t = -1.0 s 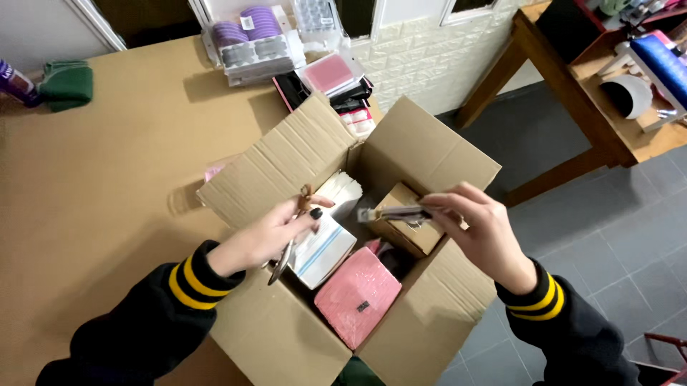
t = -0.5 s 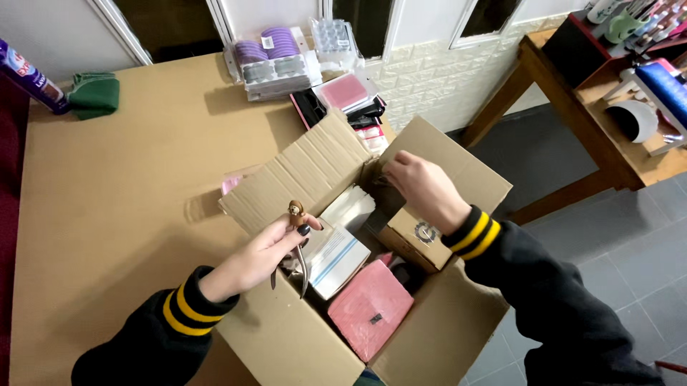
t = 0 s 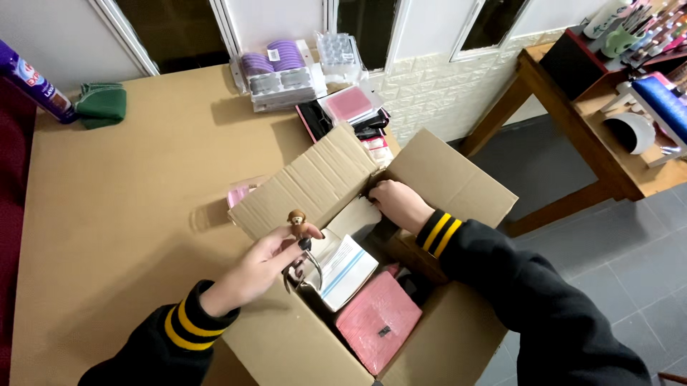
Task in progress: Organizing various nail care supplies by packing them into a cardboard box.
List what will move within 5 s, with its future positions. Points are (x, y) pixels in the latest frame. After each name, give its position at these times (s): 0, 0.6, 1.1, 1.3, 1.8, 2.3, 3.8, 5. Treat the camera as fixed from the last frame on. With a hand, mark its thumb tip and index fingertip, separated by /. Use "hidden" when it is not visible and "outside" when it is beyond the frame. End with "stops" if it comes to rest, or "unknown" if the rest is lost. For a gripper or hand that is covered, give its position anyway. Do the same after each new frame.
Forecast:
metal nail nippers with bronze head: (302, 250) (337, 226) (384, 232) (386, 226) (406, 191) hidden hidden hidden
small translucent pink plastic case: (242, 192) (242, 192) (242, 192) (242, 192) (242, 192) (242, 192) (250, 194) (353, 286)
left hand: (305, 241)/(318, 232) (341, 226)/(348, 208) (378, 233)/(375, 209) (377, 230)/(374, 204) (297, 256)/(301, 236) (279, 278)/(283, 260) (243, 213)/(237, 181) (318, 305)/(326, 242)
right hand: (374, 204)/(375, 204) (379, 188)/(362, 186) (398, 237)/(386, 221) (401, 227)/(390, 211) (419, 190)/(417, 183) (393, 200)/(395, 198) (362, 331)/(355, 321) (371, 328)/(361, 268)

